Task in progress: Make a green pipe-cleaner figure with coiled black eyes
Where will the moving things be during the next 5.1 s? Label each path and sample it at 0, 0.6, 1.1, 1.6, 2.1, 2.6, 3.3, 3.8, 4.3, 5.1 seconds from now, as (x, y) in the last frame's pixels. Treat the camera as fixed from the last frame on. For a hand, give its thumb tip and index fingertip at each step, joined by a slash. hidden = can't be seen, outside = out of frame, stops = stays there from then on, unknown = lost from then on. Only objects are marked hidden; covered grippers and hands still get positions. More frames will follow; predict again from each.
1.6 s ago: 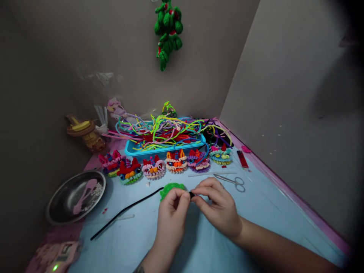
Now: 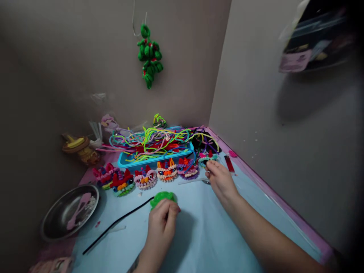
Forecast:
small black pipe-cleaner coil: (206, 167) (210, 163) (205, 166) (173, 206) (173, 206) (176, 178) (156, 157) (155, 159) stops
blue pipe cleaner: (192, 162) (197, 161) (169, 190) (120, 243) (99, 264) (127, 226) (158, 197) (156, 201) (156, 199) (158, 198)
left hand: (179, 205)/(181, 215) (199, 167)/(199, 170) unknown
right hand: (205, 164)/(206, 166) (212, 161)/(213, 161) (206, 169)/(206, 169) (175, 204)/(176, 208) (175, 204)/(175, 208) (180, 177)/(183, 180) (157, 158)/(160, 162) (158, 157)/(158, 158) stops

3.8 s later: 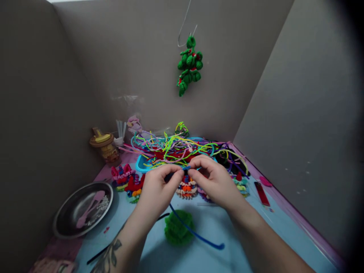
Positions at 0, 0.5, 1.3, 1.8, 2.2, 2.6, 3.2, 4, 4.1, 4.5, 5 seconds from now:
blue pipe cleaner: (183, 223) (186, 222) (188, 221) (193, 221) (194, 215) (194, 217) (193, 216) (184, 225) (183, 227) (189, 224) (196, 221)
left hand: (183, 172)/(185, 177) (183, 171)/(184, 177) (184, 172)/(184, 179) (185, 172)/(186, 178) (182, 169)/(183, 174) (181, 169)/(182, 174) (181, 168)/(182, 173) (183, 174)/(185, 178) (184, 177)/(187, 180) (185, 179)/(189, 178) (186, 173)/(186, 175)
right hand: (191, 170)/(190, 170) (193, 170)/(190, 168) (196, 171)/(193, 170) (195, 173)/(194, 175) (192, 174)/(188, 172) (193, 174)/(187, 171) (191, 176)/(185, 172) (191, 171)/(186, 170) (189, 174)/(186, 174) (191, 175)/(191, 182) (192, 170)/(194, 178)

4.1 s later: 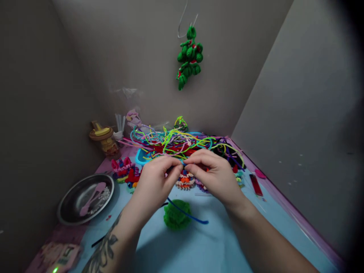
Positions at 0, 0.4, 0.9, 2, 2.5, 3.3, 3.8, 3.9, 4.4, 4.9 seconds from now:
blue pipe cleaner: (181, 210) (187, 207) (192, 204) (193, 194) (187, 206) (192, 201) (190, 196) (192, 195) (191, 209) (196, 213)
right hand: (187, 164)/(184, 164) (189, 165)/(188, 171) (190, 161)/(192, 168) (188, 166)/(186, 168) (190, 165)/(188, 172) (190, 162)/(194, 164) (187, 160)/(185, 160) (188, 163)/(184, 158) (192, 165)/(192, 171) (192, 163)/(194, 168)

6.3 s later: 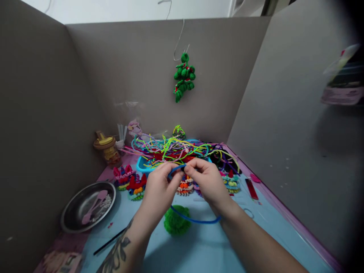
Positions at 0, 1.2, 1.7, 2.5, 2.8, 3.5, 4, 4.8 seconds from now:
blue pipe cleaner: (187, 218) (183, 218) (192, 221) (197, 216) (200, 225) (194, 221) (186, 224) (201, 219)
left hand: (181, 173)/(183, 174) (177, 172)/(179, 168) (180, 171)/(182, 175) (179, 170)/(180, 176) (179, 170)/(178, 181) (183, 174)/(183, 176) (180, 171)/(181, 171) (183, 170)/(183, 173)

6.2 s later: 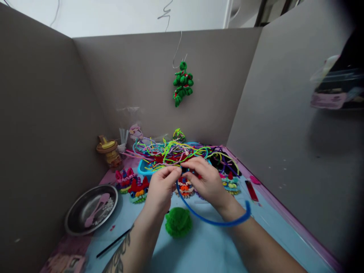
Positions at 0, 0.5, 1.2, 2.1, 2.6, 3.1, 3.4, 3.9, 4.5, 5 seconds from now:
small black pipe-cleaner coil: (184, 170) (184, 170) (183, 171) (169, 227) (172, 225) (173, 226) (173, 225) (164, 227) (189, 235) (197, 218)
blue pipe cleaner: (206, 221) (210, 209) (201, 213) (175, 271) (179, 258) (178, 258) (181, 265) outside outside (179, 234)
left hand: (182, 169)/(182, 172) (183, 169)/(184, 173) (180, 171)/(181, 177) (168, 227)/(167, 232) (169, 225)/(167, 235) (170, 223)/(167, 233) (171, 223)/(166, 234) (164, 226)/(161, 232) (187, 239)/(186, 243) (162, 211)/(161, 215)
right hand: (186, 172)/(179, 167) (186, 171)/(180, 168) (184, 169)/(186, 174) (197, 210)/(195, 208) (195, 213)/(193, 212) (195, 214)/(192, 213) (195, 215)/(192, 213) (199, 212)/(197, 208) (189, 234)/(188, 236) (199, 221)/(197, 224)

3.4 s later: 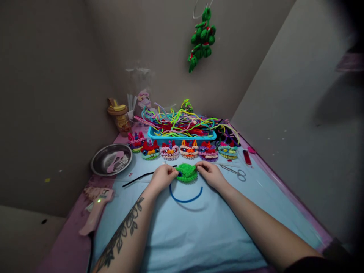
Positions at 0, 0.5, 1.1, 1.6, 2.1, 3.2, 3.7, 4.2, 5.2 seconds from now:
small black pipe-cleaner coil: (179, 174) (176, 170) (195, 177) (201, 168) (203, 167) (181, 154) (175, 153) (174, 156) (171, 155)
blue pipe cleaner: (182, 202) (166, 208) (200, 210) (183, 181) (173, 144) stops
left hand: (178, 173)/(174, 180) (176, 168)/(173, 174) (194, 179)/(192, 182) (175, 158)/(173, 163) (182, 142)/(178, 137) (186, 153)/(182, 157) (175, 151)/(174, 152) (174, 157)/(171, 153) (171, 158)/(169, 153)
right hand: (198, 168)/(195, 168) (203, 164)/(201, 162) (195, 176)/(194, 177) (202, 170)/(201, 172) (203, 167)/(202, 170) (212, 164)/(210, 167) (211, 135)/(209, 135) (205, 128)/(204, 131) (179, 130)/(176, 132)

